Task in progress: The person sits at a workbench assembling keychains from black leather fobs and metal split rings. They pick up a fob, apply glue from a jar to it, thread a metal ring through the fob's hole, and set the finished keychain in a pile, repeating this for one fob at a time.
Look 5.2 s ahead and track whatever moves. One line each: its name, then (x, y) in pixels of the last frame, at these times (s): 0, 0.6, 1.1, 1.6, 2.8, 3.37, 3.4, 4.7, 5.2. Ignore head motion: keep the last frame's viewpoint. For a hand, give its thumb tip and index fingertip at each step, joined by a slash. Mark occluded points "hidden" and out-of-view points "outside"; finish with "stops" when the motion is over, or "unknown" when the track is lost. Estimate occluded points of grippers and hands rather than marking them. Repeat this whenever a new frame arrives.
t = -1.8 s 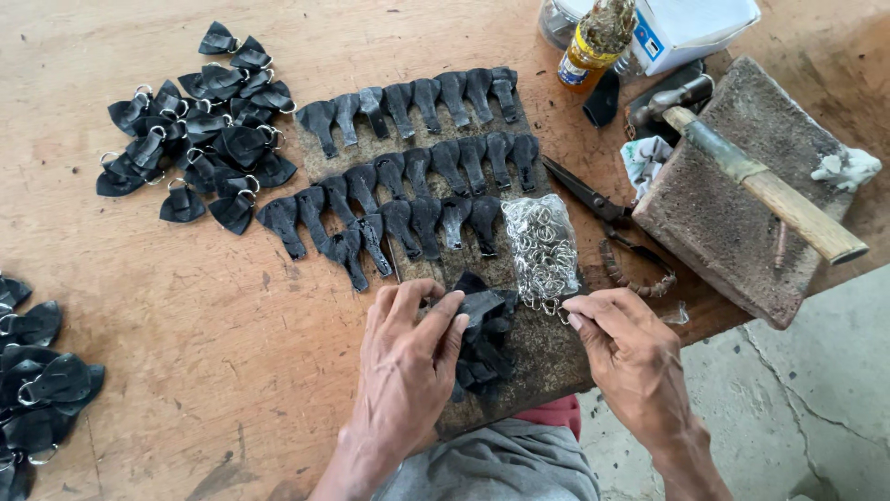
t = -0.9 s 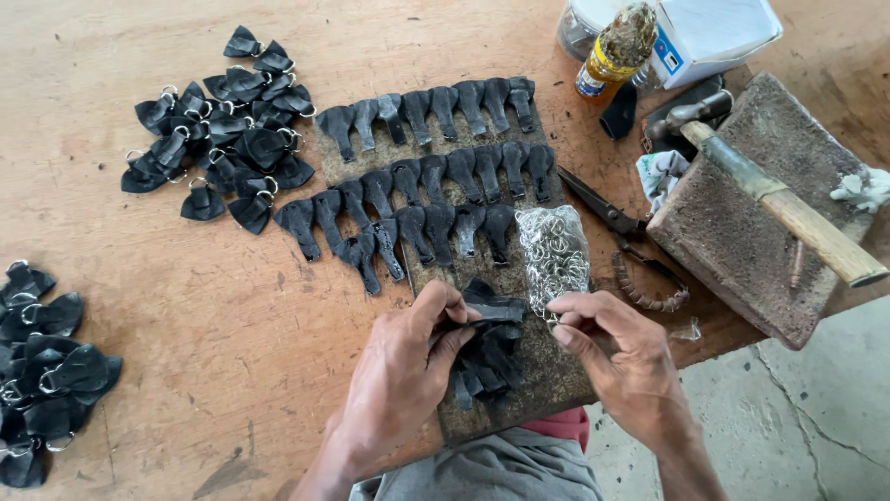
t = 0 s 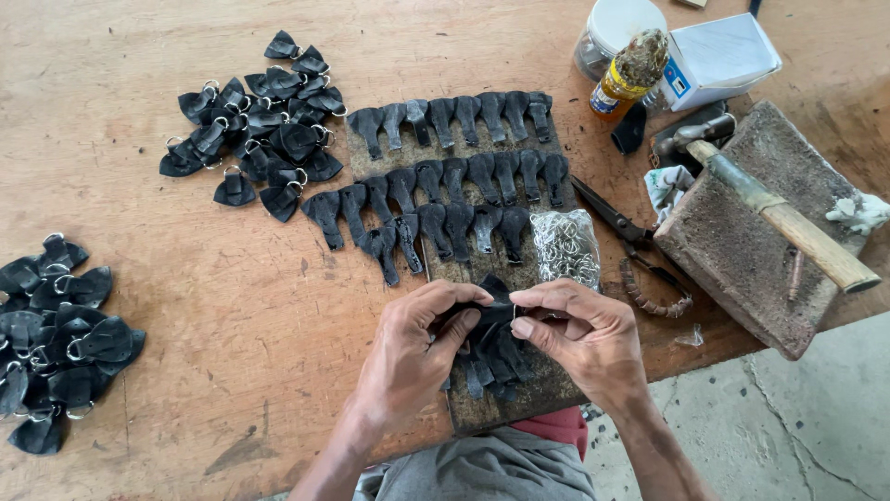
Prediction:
black leather fob: (480, 312) (481, 313) (486, 301) (488, 291) (479, 282) (477, 286) (477, 286) (494, 280) (494, 281)
silver metal ring: (515, 313) (514, 312) (520, 305) (509, 302) (501, 289) (495, 290) (495, 288) (518, 275) (518, 276)
left hand: (475, 319)/(483, 303) (469, 321)/(480, 308) (498, 310)/(495, 287) (487, 307)/(483, 276) (480, 299)/(478, 292) (466, 296)/(468, 284) (471, 300)/(469, 285) (423, 268)/(447, 275) (405, 263)/(429, 284)
right hand: (518, 331)/(516, 299) (517, 330)/(512, 300) (512, 326)/(509, 293) (519, 315)/(519, 290) (509, 308)/(501, 268) (509, 296)/(502, 277) (509, 296)/(503, 277) (518, 285)/(512, 264) (516, 283)/(511, 264)

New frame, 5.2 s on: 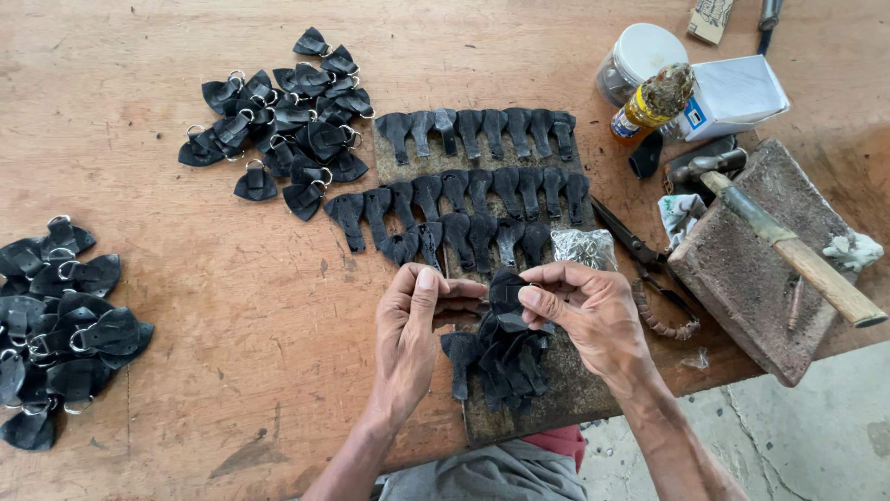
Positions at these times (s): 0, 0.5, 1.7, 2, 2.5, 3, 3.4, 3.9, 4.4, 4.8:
black leather fob: (506, 294) (504, 296) (494, 311) (503, 334) (501, 324) (502, 325) (496, 327) (502, 330) (475, 341) (456, 350)
silver metal ring: (530, 289) (528, 291) hidden hidden (525, 318) (524, 319) hidden hidden hidden (463, 359)
left hand: (425, 271)/(446, 293) (439, 277)/(472, 282) (486, 324)/(490, 306) (494, 342)/(501, 328) (482, 328)/(491, 312) (495, 332)/(492, 323) (489, 341)/(494, 322) (485, 365)/(497, 329) (489, 382)/(498, 356) (445, 365)/(444, 348)
right hand: (528, 296)/(523, 277) (525, 300)/(521, 281) (508, 324)/(502, 301) (520, 332)/(514, 319) (516, 338)/(506, 306) (521, 334)/(514, 315) (509, 345)/(503, 322) (513, 350)/(509, 333) (505, 369)/(505, 348) (524, 384)/(525, 355)

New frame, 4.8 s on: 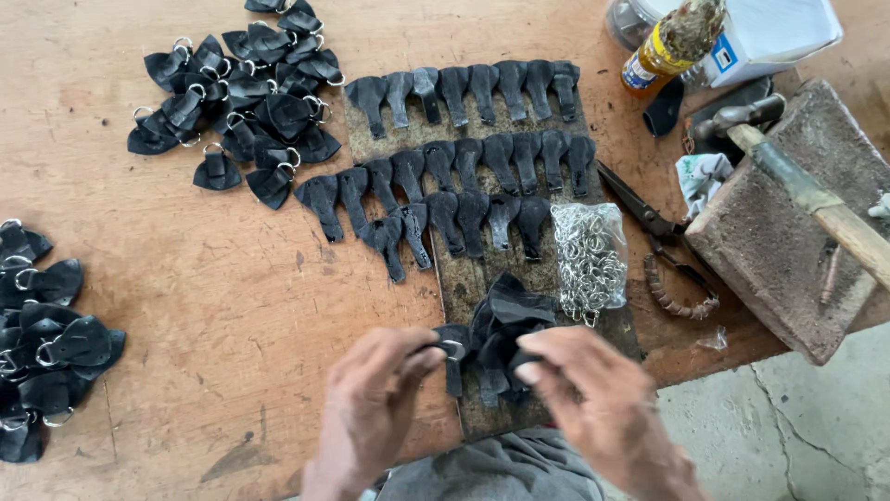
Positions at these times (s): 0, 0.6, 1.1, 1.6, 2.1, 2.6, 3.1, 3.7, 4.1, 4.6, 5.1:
black leather fob: (445, 342) (394, 341) (355, 340) stops
silver metal ring: (455, 349) (413, 342) (378, 336) stops
black leather fob: (521, 305) (521, 305) (525, 304) (522, 302) (510, 295) (500, 295) (501, 300) (506, 295) (491, 284) (497, 279) (497, 278)
silver metal ring: hidden (577, 320) (574, 326) (565, 311) (560, 293) (546, 297) (526, 300) (513, 300) (511, 290) (519, 286) (525, 273)
left hand: (438, 352)/(436, 335) (431, 328)/(423, 306) (507, 323)/(507, 282) (504, 319)/(504, 263) (494, 302)/(488, 281) (497, 313)/(502, 277) (515, 323)/(513, 293) (498, 313)/(496, 296) (534, 326)/(490, 288) (505, 308)/(488, 298) (467, 275)/(477, 263)
right hand: (523, 371)/(524, 340) (581, 336)/(581, 319) (581, 329)/(572, 313) (578, 322)/(573, 300) (576, 301)/(576, 276) (539, 319)/(543, 284) (527, 322)/(528, 291) (537, 312)/(513, 277) (523, 301)/(513, 277) (521, 299)/(515, 266) (526, 283)/(520, 259)

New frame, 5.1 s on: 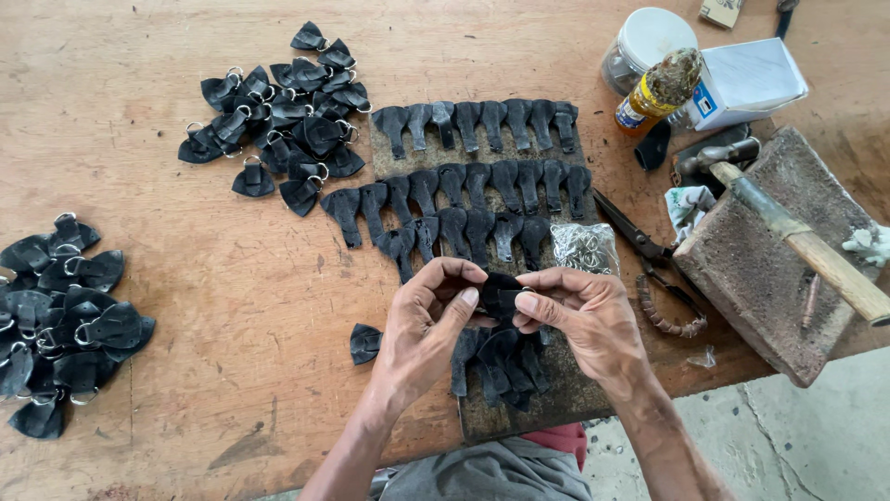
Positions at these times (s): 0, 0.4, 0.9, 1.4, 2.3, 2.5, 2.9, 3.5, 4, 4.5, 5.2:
black leather fob: (499, 295) (499, 292) (503, 289) (499, 288) (487, 303) (491, 312) (488, 359) (390, 343) (365, 337) stops
silver metal ring: (526, 291) (524, 289) (526, 284) (523, 289) (516, 300) (520, 310) (466, 321) (403, 335) (388, 323) stops
left hand: (472, 289)/(482, 279) (472, 287)/(481, 281) (446, 271)/(460, 263) (495, 298)/(493, 282) (485, 313)/(486, 298) (483, 324)/(493, 309) (493, 365)/(492, 356) (384, 346)/(392, 330) (482, 361)/(475, 337) (504, 381)/(526, 325) (515, 372)/(511, 354)
right hand: (527, 302)/(522, 280) (526, 297)/(522, 277) (527, 290)/(521, 275) (524, 293)/(518, 276) (520, 319)/(508, 287) (513, 328)/(506, 304) (515, 359)/(509, 341) (577, 337)/(567, 314) (581, 351)/(577, 340) (572, 346)/(575, 337) (570, 342)/(568, 310)

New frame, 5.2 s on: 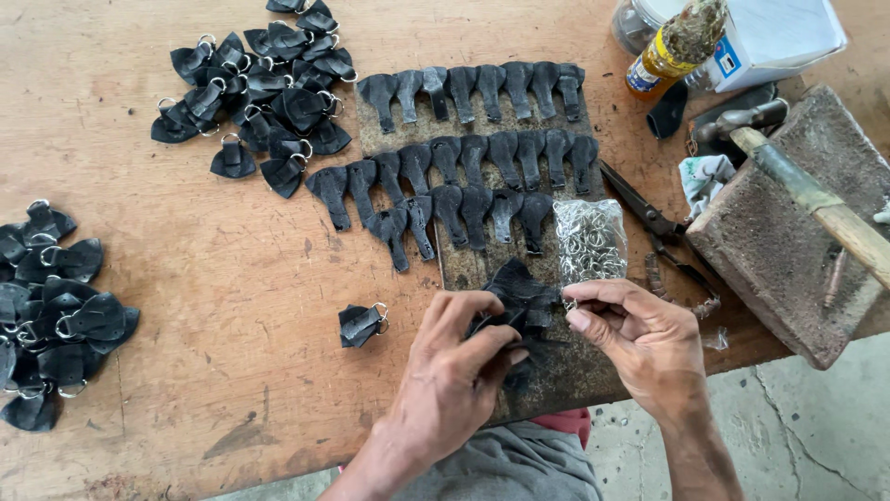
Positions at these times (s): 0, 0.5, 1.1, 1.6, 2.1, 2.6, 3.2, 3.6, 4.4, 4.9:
black leather fob: (498, 327) (493, 307) (487, 304) (486, 302) (484, 304) (473, 301) (487, 324) (486, 323) (484, 308) (483, 313)
silver metal ring: (572, 305) (541, 301) (531, 303) (524, 302) (519, 307) (509, 305) (517, 316) (508, 314) (505, 302) (502, 308)
left hand: (516, 356)/(512, 337) (494, 323)/(495, 299) (486, 320)/(488, 300) (482, 318)/(485, 295) (481, 317)/(489, 299) (473, 311)/(488, 292) (517, 352)/(525, 298) (507, 335)/(508, 302) (512, 324)/(508, 289) (505, 326)/(494, 296)
right hand: (575, 323)/(573, 290) (546, 323)/(549, 289) (534, 324)/(535, 288) (523, 320)/(524, 290) (522, 323)/(519, 299) (509, 321)/(508, 297) (532, 313)/(540, 282) (532, 304)/(536, 279) (544, 293)/(534, 278) (543, 295)/(534, 282)

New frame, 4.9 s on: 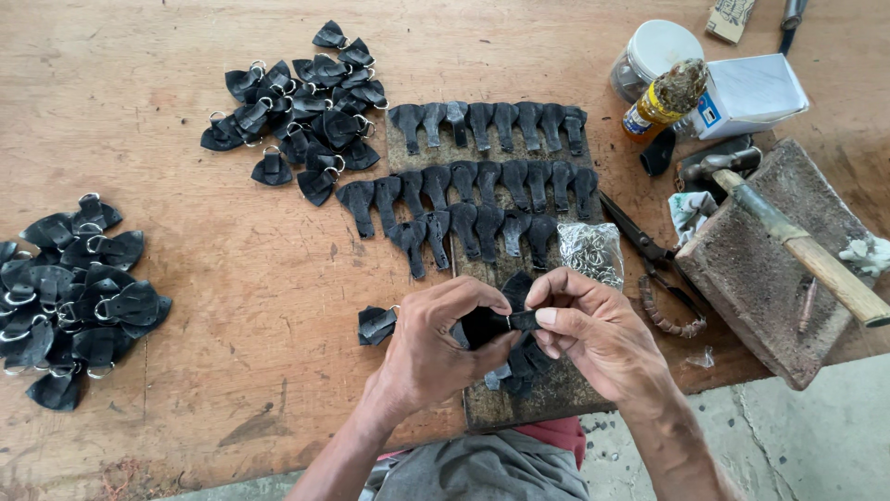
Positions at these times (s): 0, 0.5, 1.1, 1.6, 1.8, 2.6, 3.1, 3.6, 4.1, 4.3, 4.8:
black leather fob: (489, 326) (493, 304) (494, 291) (500, 296) (502, 293) (506, 285) (506, 284) (504, 287) (511, 302) (514, 309) (496, 301)
silver metal ring: (508, 321) (517, 322) (517, 294) (521, 297) (526, 290) hidden hidden hidden hidden hidden (521, 299)
left hand: (510, 338)/(502, 309) (502, 323)/(479, 289) (499, 314)/(495, 305) (500, 322)/(495, 307) (484, 302)/(479, 283) (465, 279)/(471, 259) (463, 276)/(483, 266) (492, 297)/(501, 284) (502, 312)/(515, 295) (499, 324)/(516, 310) (485, 310)/(497, 294)
right hand: (545, 312)/(536, 301) (531, 330)/(517, 300) (530, 304)/(520, 279) (519, 313)/(514, 289) (523, 306)/(519, 285) (526, 288)/(524, 272) (524, 286)/(521, 273) (522, 295)/(522, 278) (531, 317)/(530, 299) (530, 313)/(529, 304) (524, 322)/(519, 295)

